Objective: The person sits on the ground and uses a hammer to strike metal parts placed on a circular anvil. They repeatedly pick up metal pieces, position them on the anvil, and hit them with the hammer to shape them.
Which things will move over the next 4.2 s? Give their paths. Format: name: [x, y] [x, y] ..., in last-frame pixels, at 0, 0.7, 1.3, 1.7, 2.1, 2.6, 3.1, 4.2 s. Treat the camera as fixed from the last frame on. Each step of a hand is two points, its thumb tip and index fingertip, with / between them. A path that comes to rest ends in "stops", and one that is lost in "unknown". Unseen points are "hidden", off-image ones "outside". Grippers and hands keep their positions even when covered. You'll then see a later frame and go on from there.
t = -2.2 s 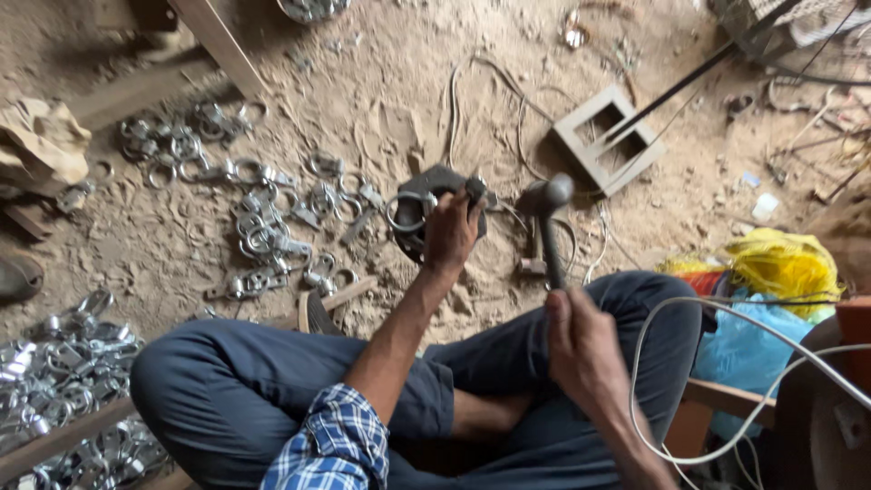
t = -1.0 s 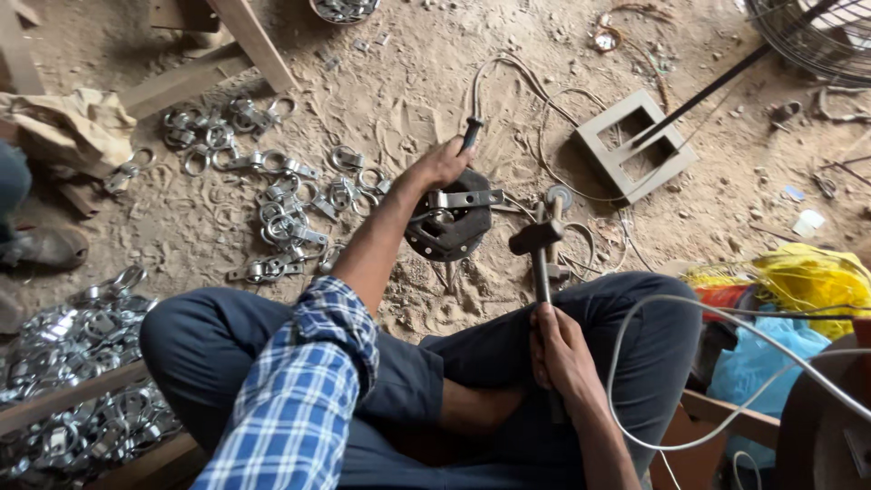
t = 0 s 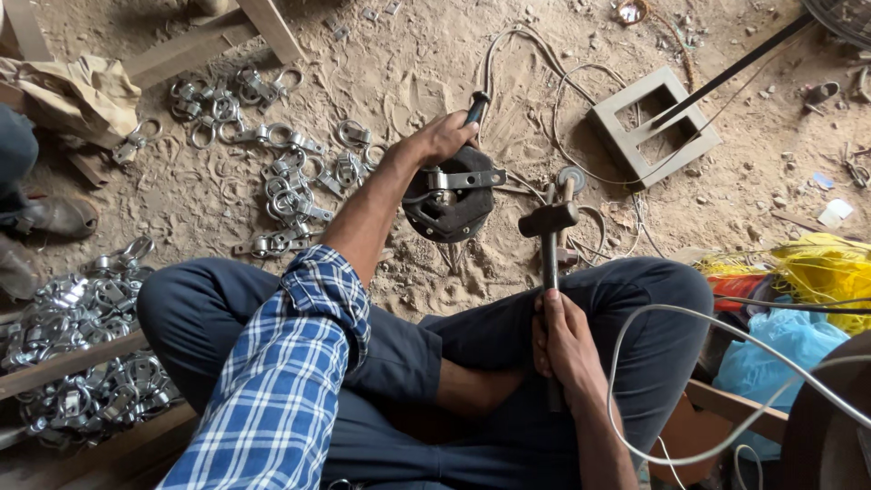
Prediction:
dark sledge hammer: [550, 267] [543, 258] [564, 155] [584, 137] [574, 155] [619, 283] [612, 284] [617, 272]
steel punch with dark blue grip: [475, 112] [473, 110] [468, 107] [472, 104] [472, 109] [423, 106] [354, 147] [442, 158]
metal strap with ring: [449, 181] [449, 181] [449, 181] [449, 181] [449, 181] [449, 181] [437, 174] [438, 154]
left hand: [468, 127]/[461, 137] [468, 123]/[468, 137] [466, 122]/[468, 130] [470, 116]/[470, 125] [466, 122]/[466, 136] [434, 118]/[435, 126] [391, 172]/[371, 166] [466, 169]/[466, 161]
right hand: [552, 289]/[534, 311] [554, 275]/[530, 295] [569, 155]/[562, 183] [584, 148]/[579, 178] [575, 160]/[565, 182] [637, 327]/[615, 328] [614, 317]/[594, 334] [623, 298]/[599, 321]

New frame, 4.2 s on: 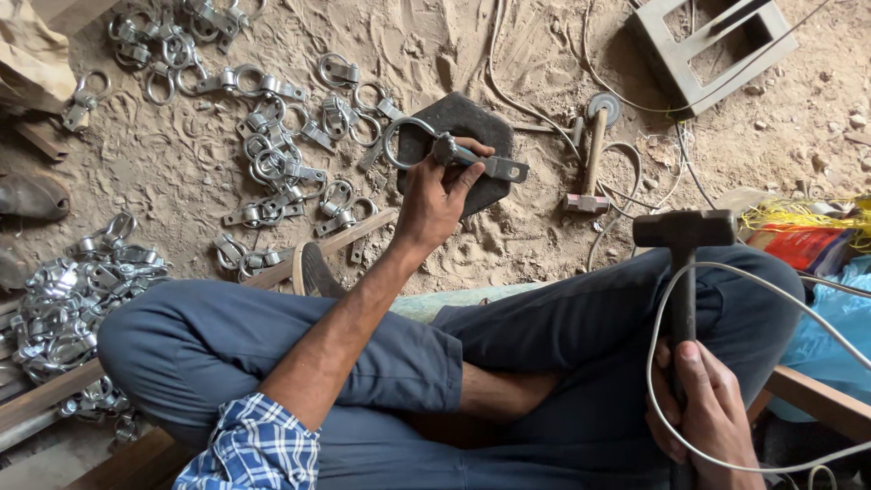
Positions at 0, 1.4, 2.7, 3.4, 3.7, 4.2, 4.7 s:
dark sledge hammer: [683, 302] [552, 284] [577, 316] [568, 299] [625, 330] [612, 316] [603, 309]
steel punch with dark blue grip: [452, 152] [496, 181] [486, 168] [492, 196] [473, 143] [464, 145] [479, 152]
metal strap with ring: [446, 154] [439, 162] [443, 165] [454, 178] [459, 151] [452, 156] [446, 148]
left hand: [484, 168]/[484, 154] [512, 191]/[500, 175] [501, 176]/[500, 160] [517, 203]/[507, 194] [491, 157]/[494, 149] [487, 162]/[489, 150] [498, 167]/[497, 151]
right hand: [691, 340]/[656, 361] [564, 354]/[573, 356] [573, 356]/[574, 368] [585, 378]/[578, 388] [635, 373]/[605, 391] [624, 357]/[588, 377] [615, 352]/[584, 371]

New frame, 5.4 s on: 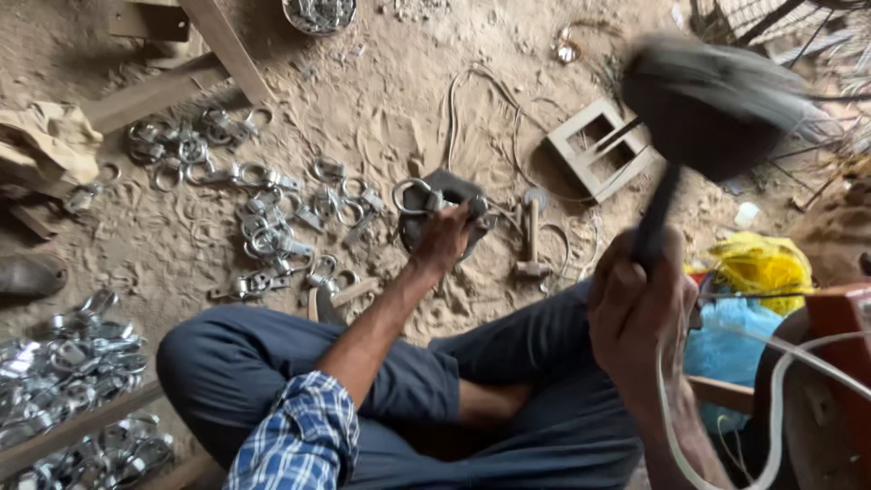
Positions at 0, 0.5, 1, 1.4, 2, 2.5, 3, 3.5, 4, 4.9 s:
dark sledge hammer: [667, 197] [559, 300] [557, 299] [553, 294] [583, 241] [547, 270] [574, 288] [576, 289] [577, 297] [573, 286]
steel punch with dark blue grip: [475, 211] [469, 212] [438, 191] [443, 190] [470, 201] [463, 212] [367, 166] [485, 160] [413, 139] [362, 192]
left hand: [481, 221]/[477, 209] [483, 222]/[482, 219] [458, 199]/[459, 193] [461, 201]/[460, 191] [478, 210]/[473, 204] [468, 216]/[463, 214] [391, 187]/[367, 180] [486, 182]/[510, 149] [431, 147]/[419, 152] [378, 203]/[383, 201]
right hand: [608, 274]/[607, 283] [571, 337]/[565, 363] [572, 325]/[551, 349] [568, 320]/[547, 344] [584, 281]/[584, 289] [561, 316]/[554, 338] [581, 319]/[564, 342] [584, 322]/[565, 344] [583, 324]/[565, 350] [579, 311]/[562, 335]

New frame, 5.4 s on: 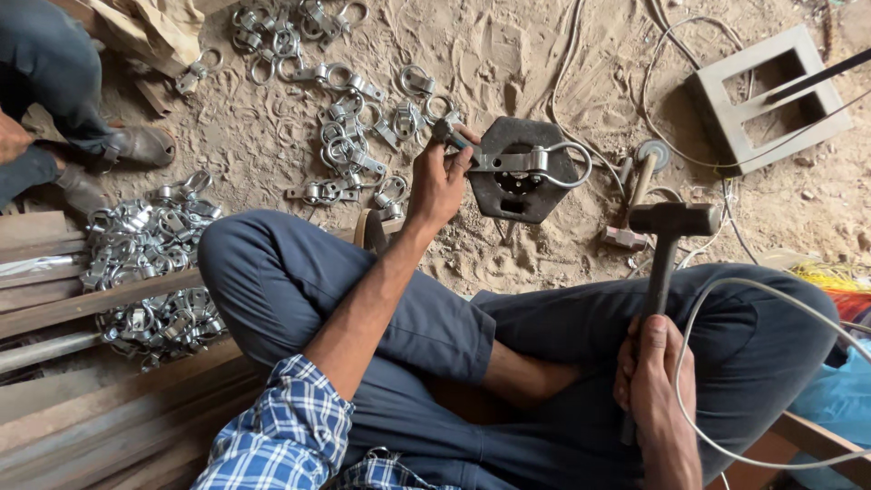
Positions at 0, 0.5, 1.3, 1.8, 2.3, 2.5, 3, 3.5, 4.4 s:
dark sledge hammer: [659, 282] [661, 277] [652, 282] [602, 205] [570, 255] [612, 281] [618, 275] [614, 271] [600, 190]
steel punch with dark blue grip: [453, 137] [462, 142] [480, 149] [490, 159] [473, 152] [454, 146] [461, 156] [471, 154] [477, 158]
left hand: [469, 146]/[472, 142] [480, 152]/[479, 146] [491, 161]/[487, 151] [499, 171]/[495, 162] [481, 162]/[474, 146] [468, 159]/[469, 156] [477, 167]/[477, 161] [484, 166]/[481, 160] [488, 167]/[480, 168]
right hand: [660, 314]/[628, 335] [660, 309]/[629, 332] [651, 317]/[625, 337] [610, 281]/[604, 289] [577, 305]/[571, 325] [617, 318]/[589, 336] [625, 308]/[593, 320] [622, 305]/[590, 320] [595, 255]/[590, 263]

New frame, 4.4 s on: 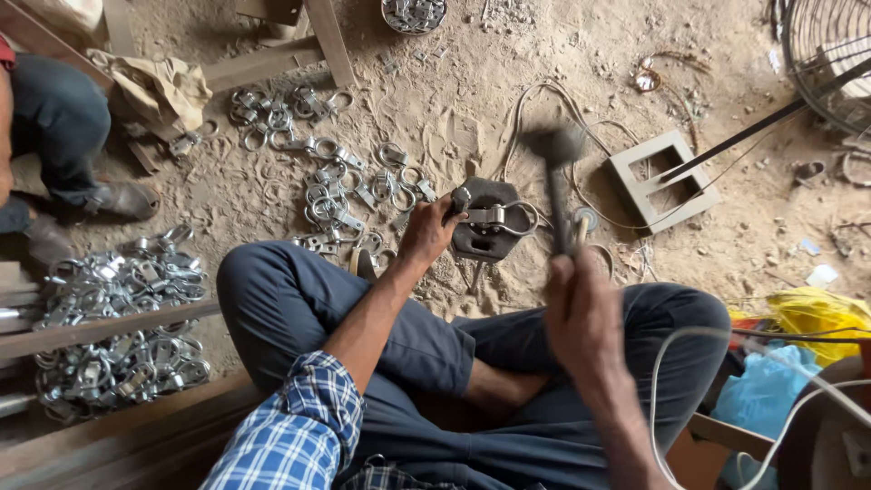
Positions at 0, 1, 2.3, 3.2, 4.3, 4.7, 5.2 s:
dark sledge hammer: [559, 215] [572, 280] [513, 230] [558, 296] [512, 244] [557, 309] [553, 295]
steel punch with dark blue grip: [456, 204] [442, 203] [462, 206] [432, 193] [457, 214] [434, 199] [434, 192]
left hand: [466, 212]/[458, 213] [459, 212]/[455, 205] [461, 224]/[468, 208] [449, 199]/[447, 195] [464, 206]/[464, 190] [454, 207]/[450, 214] [451, 198]/[449, 193]
right hand: [560, 263]/[556, 273] [580, 290]/[557, 287] [513, 266]/[523, 271] [569, 302]/[544, 324] [521, 257]/[524, 263] [583, 309]/[550, 337] [580, 298]/[540, 325]

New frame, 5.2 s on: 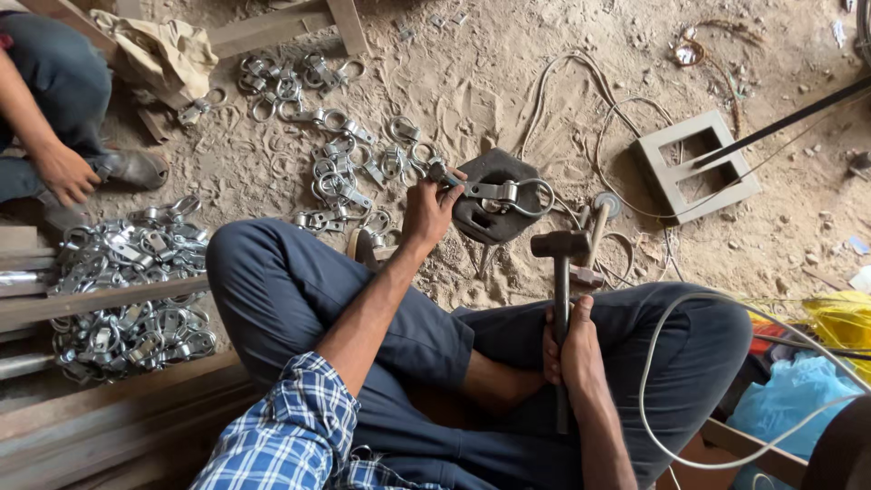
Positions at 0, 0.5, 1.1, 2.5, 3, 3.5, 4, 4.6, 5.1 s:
dark sledge hammer: [562, 291] [558, 289] [556, 186] [554, 288] [556, 193] [517, 274] [559, 305] [552, 307] [581, 303]
steel punch with dark blue grip: [444, 177] [460, 180] [469, 173] [459, 171] [472, 188] [470, 203] [466, 253] [367, 463] [367, 463]
left hand: [461, 184]/[459, 178] [469, 187]/[464, 185] [468, 185]/[468, 179] [472, 181]/[467, 181] [476, 194]/[474, 182] [474, 197]/[477, 191] [469, 278]/[463, 274] [460, 335]/[439, 335] [528, 191]/[533, 186]
right hand: [591, 297]/[547, 321] [563, 298]/[544, 321] [543, 211]/[541, 207] [560, 300]/[542, 320] [557, 247]/[558, 250] [526, 306]/[530, 305] [560, 320]/[543, 338] [558, 324]/[541, 344] [576, 325]/[554, 338]

